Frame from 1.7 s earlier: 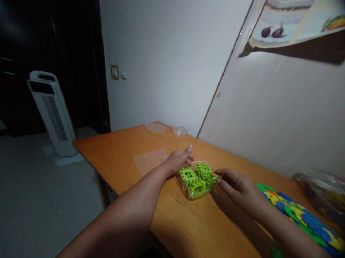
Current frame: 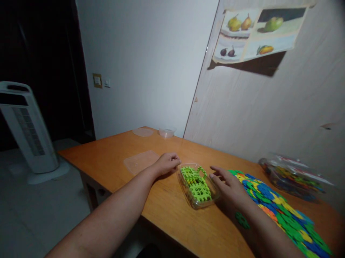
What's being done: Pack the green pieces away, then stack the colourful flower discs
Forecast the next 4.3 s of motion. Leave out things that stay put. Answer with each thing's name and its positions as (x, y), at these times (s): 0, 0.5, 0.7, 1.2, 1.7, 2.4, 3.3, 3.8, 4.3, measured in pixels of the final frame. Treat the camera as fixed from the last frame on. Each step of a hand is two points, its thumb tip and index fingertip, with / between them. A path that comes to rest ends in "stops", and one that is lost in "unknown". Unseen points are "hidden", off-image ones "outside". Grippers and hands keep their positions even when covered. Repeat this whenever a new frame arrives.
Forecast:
clear rectangular plastic container: (196, 186) (196, 186) (196, 186) (196, 186) (196, 186) (199, 188) (201, 190) (202, 194) (202, 194)
left hand: (181, 163)/(179, 164) (181, 162)/(179, 165) (181, 162)/(179, 165) (182, 162)/(178, 166) (180, 159)/(176, 164) (201, 170)/(196, 167) (195, 173)/(194, 170) (174, 158)/(177, 155) (148, 169)/(147, 167)
right hand: (211, 176)/(209, 171) (206, 179)/(199, 173) (206, 177)/(201, 172) (202, 175)/(201, 177) (206, 174)/(201, 176) (208, 173)/(209, 182) (207, 174)/(205, 179) (203, 176)/(197, 175) (209, 172)/(205, 174)

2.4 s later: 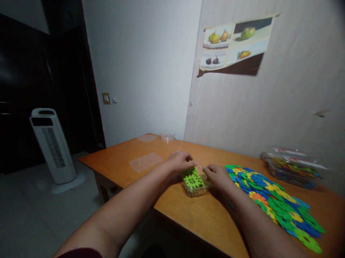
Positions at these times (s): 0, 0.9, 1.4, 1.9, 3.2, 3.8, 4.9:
clear rectangular plastic lid: (146, 162) (146, 162) (146, 162) (149, 161) (157, 147) (197, 159) (194, 174)
left hand: (195, 165)/(192, 163) (191, 168)/(190, 166) (172, 156)/(175, 154) (151, 168)/(150, 167) (152, 152)/(150, 152) (188, 162)/(184, 159) (178, 160)/(180, 163)
right hand: (204, 168)/(206, 176) (203, 169)/(202, 173) (198, 170)/(194, 170) (202, 166)/(200, 168) (206, 162)/(204, 164) (209, 164)/(205, 162) (205, 170)/(203, 171)

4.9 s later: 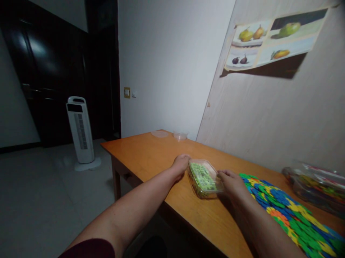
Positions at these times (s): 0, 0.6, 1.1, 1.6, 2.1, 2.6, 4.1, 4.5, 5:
clear rectangular plastic container: (204, 181) (204, 181) (202, 181) (209, 190) (205, 189) (203, 188) (202, 187) (200, 185) (203, 182)
clear rectangular plastic lid: (205, 175) (204, 176) (203, 175) (210, 184) (206, 181) (204, 181) (204, 181) (203, 180) (206, 179)
left hand: (190, 159)/(191, 162) (189, 162)/(189, 164) (190, 162)/(189, 165) (193, 172)/(192, 176) (193, 168)/(193, 169) (196, 174)/(195, 175) (196, 175)/(196, 175) (196, 177)/(197, 176) (210, 163)/(214, 163)

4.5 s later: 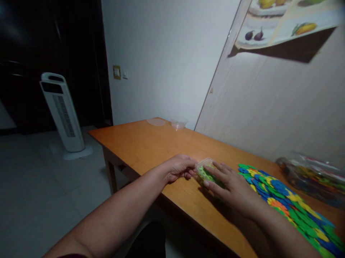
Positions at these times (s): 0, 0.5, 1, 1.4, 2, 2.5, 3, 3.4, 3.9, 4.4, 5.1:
clear rectangular plastic container: (210, 182) (211, 180) (226, 192) (223, 190) (222, 188) (222, 189) (222, 189) (222, 190) (221, 188) (218, 186) (222, 187)
clear rectangular plastic lid: (209, 174) (211, 174) (231, 186) (230, 185) (229, 183) (228, 184) (229, 184) (229, 185) (227, 184) (223, 181) (245, 165)
left hand: (199, 169)/(199, 169) (215, 155)/(219, 155) (236, 178)/(232, 171) (234, 183)/(228, 173) (231, 186)/(227, 172) (232, 186)/(227, 172) (231, 188)/(227, 171) (231, 187)/(226, 170) (231, 174)/(226, 170) (203, 164)/(199, 165) (234, 188)/(225, 184)
right hand: (207, 183)/(203, 167) (206, 183)/(204, 168) (243, 173)/(235, 169) (252, 191)/(249, 194) (246, 189)/(244, 195) (243, 187)/(243, 194) (244, 189)/(244, 194) (244, 186)/(240, 187) (229, 196)/(231, 181) (237, 188)/(237, 178) (266, 181)/(272, 176)

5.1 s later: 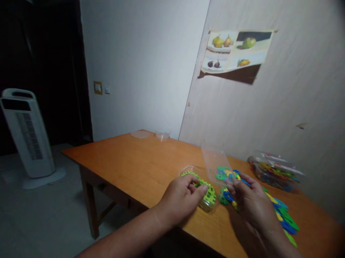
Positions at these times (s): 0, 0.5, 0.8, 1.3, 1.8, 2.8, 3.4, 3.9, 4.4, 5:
clear rectangular plastic container: (201, 191) (198, 191) (198, 191) (198, 191) (195, 189) (198, 187) (197, 187) stops
clear rectangular plastic lid: (218, 167) (212, 170) (205, 181) (200, 182) (196, 182) stops
left hand: (206, 188)/(201, 187) (187, 168)/(191, 164) (184, 168)/(190, 168) (181, 154)/(181, 158) (180, 168)/(182, 170) (181, 176)/(181, 178) (181, 177)/(180, 181) (184, 170)/(183, 176) unknown
right hand: (232, 179)/(238, 174) (221, 192)/(230, 164) (220, 203)/(217, 163) (206, 197)/(204, 170) (198, 194)/(196, 176) (199, 191)/(200, 177) stops

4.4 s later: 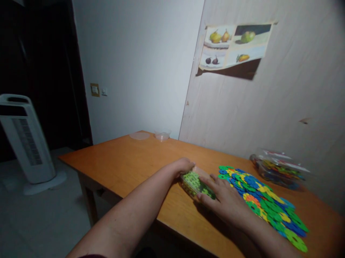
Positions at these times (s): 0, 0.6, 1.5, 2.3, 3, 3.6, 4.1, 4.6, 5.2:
clear rectangular plastic container: (196, 186) (197, 188) (207, 197) (208, 197) (209, 198) (206, 198) (201, 193) stops
clear rectangular plastic lid: (198, 180) (198, 182) (208, 190) (210, 191) (211, 191) (208, 191) (202, 187) stops
right hand: (201, 195)/(199, 179) (200, 197)/(201, 179) (217, 187)/(211, 179) (228, 197)/(226, 199) (224, 194)/(229, 200) (214, 197)/(217, 184) (214, 197)/(215, 185) (226, 192)/(227, 187) (224, 202)/(225, 212)

